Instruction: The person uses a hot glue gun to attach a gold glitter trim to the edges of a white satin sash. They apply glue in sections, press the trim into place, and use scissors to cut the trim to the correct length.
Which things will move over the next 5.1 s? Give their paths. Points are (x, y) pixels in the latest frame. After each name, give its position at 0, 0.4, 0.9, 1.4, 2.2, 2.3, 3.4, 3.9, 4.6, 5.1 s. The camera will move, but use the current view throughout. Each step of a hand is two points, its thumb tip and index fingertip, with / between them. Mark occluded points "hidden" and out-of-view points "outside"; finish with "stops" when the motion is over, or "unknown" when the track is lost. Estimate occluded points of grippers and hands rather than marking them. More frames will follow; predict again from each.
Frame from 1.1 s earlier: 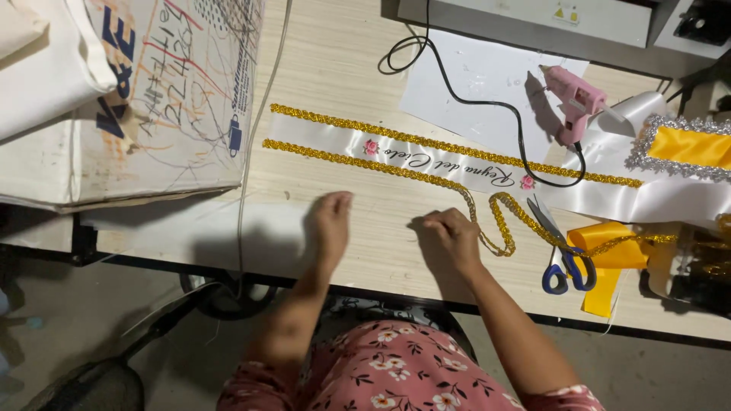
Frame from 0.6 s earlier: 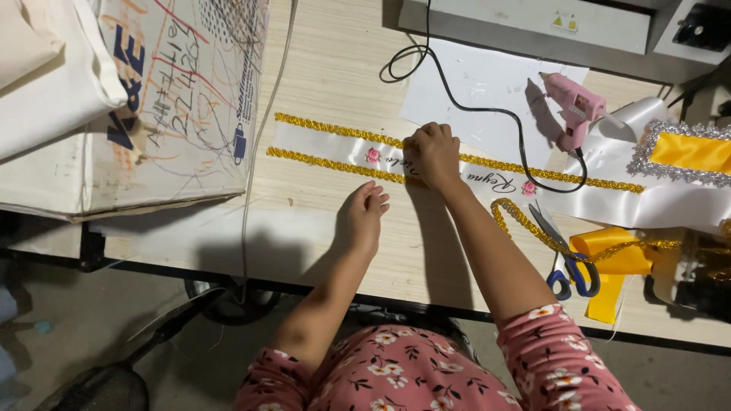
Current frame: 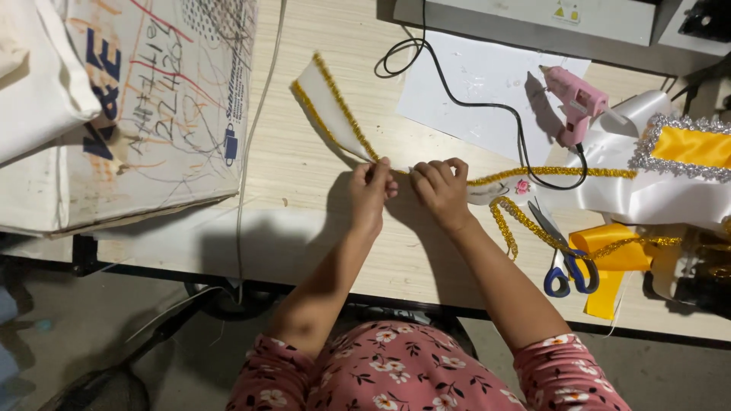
white satin sash with lettering: (404, 172) (404, 172) (398, 169) (426, 172) (410, 170) (413, 170) (418, 163) (443, 153) (379, 149) (368, 150)
gold glitter trim strand: (503, 219) (503, 219) (503, 219) (503, 219) (503, 219) (503, 219) (503, 219) (518, 225) (543, 211) (527, 227)
blue-handled scissors: (562, 252) (562, 252) (562, 252) (562, 252) (562, 252) (562, 252) (562, 252) (562, 252) (585, 255) (610, 272)
left hand: (387, 161)/(387, 170) (384, 169)/(387, 173) (369, 169)/(372, 176) (299, 153)/(283, 148) (323, 170)/(316, 168) (331, 179)/(328, 175) (327, 146)/(326, 157) (314, 114)/(322, 116) (221, 114)/(228, 118) (216, 128)/(225, 136)
right hand: (413, 175)/(415, 171) (412, 177)/(415, 168) (409, 173)/(413, 169) (407, 143)/(405, 147) (404, 148)/(403, 139) (395, 152)/(393, 141) (420, 165)/(423, 159) (473, 243)/(486, 230) (574, 223)/(572, 223) (541, 208)/(551, 206)

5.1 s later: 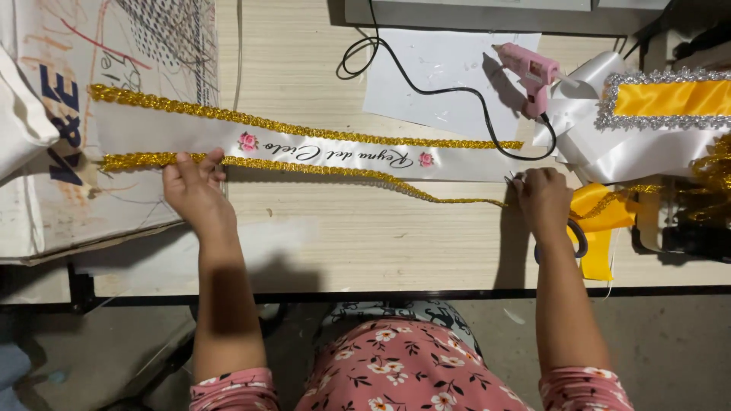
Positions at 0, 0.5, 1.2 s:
gold glitter trim strand: (485, 201) (487, 212) (497, 211)
left hand: (179, 156)/(190, 162) (193, 161)/(199, 161) (214, 174)/(220, 177)
right hand: (516, 182)/(526, 178) (517, 192)/(528, 187) (518, 209)/(526, 199)

